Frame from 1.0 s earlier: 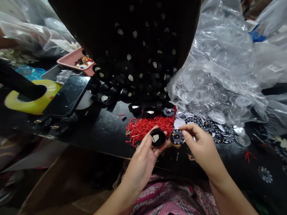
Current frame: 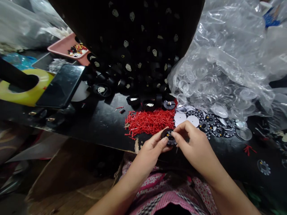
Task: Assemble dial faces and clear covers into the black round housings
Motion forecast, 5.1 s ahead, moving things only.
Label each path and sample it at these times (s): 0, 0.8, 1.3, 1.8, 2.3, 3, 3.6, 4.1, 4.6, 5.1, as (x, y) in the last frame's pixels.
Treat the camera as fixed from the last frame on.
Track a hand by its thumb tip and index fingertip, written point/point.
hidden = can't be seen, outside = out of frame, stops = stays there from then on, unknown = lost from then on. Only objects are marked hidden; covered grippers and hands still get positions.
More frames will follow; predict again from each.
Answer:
black round housing: (168, 137) (168, 150) (153, 139) (153, 136) (151, 136) (162, 137) (162, 136) (163, 134) (163, 132) (169, 138)
printed dial face: (170, 137) (170, 152) (153, 139) (153, 136) (151, 136) (164, 139) (164, 136) (164, 134) (163, 132) (169, 140)
small red needle: hidden hidden hidden (167, 138) (165, 139) (165, 141) (164, 137) (165, 136) (163, 132) hidden
clear round cover: hidden hidden hidden hidden hidden hidden hidden hidden (194, 101) (170, 140)
left hand: (168, 135)/(172, 128) (169, 154)/(172, 141) (151, 137)/(155, 133) (153, 136)/(158, 132) (152, 136)/(150, 124) (165, 142)/(165, 134) (164, 141)/(165, 129) (162, 135)/(162, 126) (158, 129)/(163, 126) (170, 138)/(170, 126)
right hand: (174, 133)/(175, 135) (176, 148)/(173, 144) (173, 133)/(174, 136) (168, 141)/(168, 142) (170, 141)/(169, 145) (170, 142)/(170, 149) (169, 139)/(166, 140) (170, 131)/(169, 135) (189, 103)/(186, 99) (174, 129)/(171, 130)

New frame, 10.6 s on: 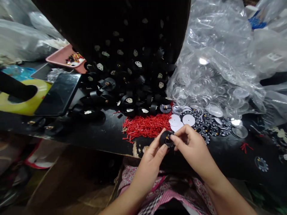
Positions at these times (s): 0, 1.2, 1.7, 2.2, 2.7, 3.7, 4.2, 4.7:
black round housing: (167, 140) (127, 137) (156, 142) (163, 136) (164, 139) (164, 143) (166, 142) (168, 140)
printed dial face: (169, 140) (127, 138) (156, 142) (163, 137) (166, 140) hidden hidden (169, 140)
small red needle: hidden (177, 139) (166, 140) (166, 139) (168, 142) (167, 147) hidden hidden
left hand: (165, 144)/(165, 131) (130, 138)/(128, 128) (156, 142)/(155, 135) (162, 138)/(160, 128) (166, 143)/(165, 133) (167, 150)/(165, 139) (167, 147)/(169, 136) (163, 138)/(167, 133)
right hand: (171, 135)/(175, 138) (183, 139)/(179, 140) (171, 140)/(171, 143) (169, 141)/(167, 144) (172, 141)/(172, 147) (173, 148)/(173, 154) (173, 147)/(177, 157) (173, 139)/(171, 146)

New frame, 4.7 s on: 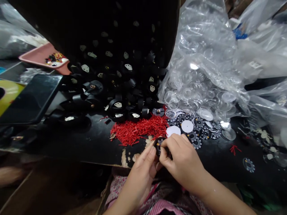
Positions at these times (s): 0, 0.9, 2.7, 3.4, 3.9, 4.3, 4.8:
black round housing: (161, 146) (158, 140) hidden hidden hidden hidden hidden
black round housing: hidden hidden hidden (150, 139) (157, 145) (160, 150) (147, 155)
printed dial face: (161, 146) (158, 140) hidden hidden hidden hidden hidden
printed dial face: hidden hidden hidden (161, 145) (159, 146) (162, 151) (149, 156)
left hand: (155, 145)/(159, 139) (151, 134)/(162, 133) unknown
right hand: (165, 145)/(164, 153) (165, 148)/(159, 142) (162, 151)/(159, 150) (165, 149)/(162, 148) (165, 141)/(161, 141) (164, 145)/(166, 143) (165, 150)/(161, 149)

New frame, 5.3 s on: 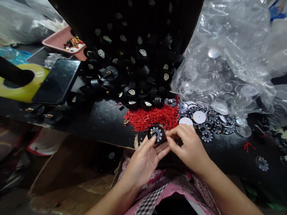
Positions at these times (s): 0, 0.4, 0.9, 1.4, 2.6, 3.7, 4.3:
black round housing: (156, 134) (155, 136) (165, 135) (164, 140) (168, 133) (132, 163) hidden
printed dial face: (156, 134) (155, 137) (166, 136) hidden (168, 133) hidden hidden
small red needle: (166, 135) (168, 137) (167, 138) (166, 144) (168, 133) hidden hidden
clear round cover: hidden hidden hidden hidden (210, 102) (133, 165) hidden
left hand: (157, 135)/(160, 130) (154, 135)/(154, 126) (167, 139)/(166, 128) (166, 144)/(167, 133) (163, 131)/(167, 126) (136, 161)/(139, 150) (94, 111)/(92, 104)
right hand: (169, 137)/(169, 139) (169, 138)/(171, 142) (171, 138)/(171, 143) (171, 142)/(175, 152) (205, 106)/(201, 102) (169, 134)/(169, 143) (161, 144)/(161, 151)

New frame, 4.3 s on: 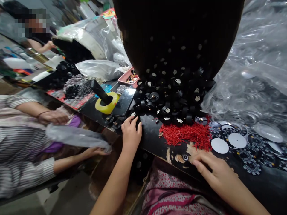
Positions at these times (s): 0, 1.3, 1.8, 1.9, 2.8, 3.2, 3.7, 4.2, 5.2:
black round housing: (134, 118) (193, 158) (194, 147) (193, 147) (202, 154) (189, 162) (169, 149) (184, 148) (194, 150)
printed dial face: hidden (220, 145) (209, 151) (203, 153) (204, 156) (191, 164) (169, 149) (185, 149) (196, 152)
small red needle: hidden hidden hidden hidden hidden hidden hidden (194, 149) (198, 155)
left hand: (140, 123)/(139, 118) (189, 153)/(191, 151) (186, 140)/(192, 136) (186, 140)/(192, 135) (202, 157)/(203, 146) (193, 166)/(192, 155) (171, 149)/(170, 144) (183, 148)/(186, 141) (198, 156)/(196, 148)
right hand: (194, 159)/(194, 167) (222, 146)/(220, 138) (211, 155)/(206, 142) (205, 158)/(201, 141) (208, 152)/(212, 154) (202, 165)/(197, 161) (186, 140)/(187, 142) (195, 151)/(196, 154) (202, 155)/(202, 162)

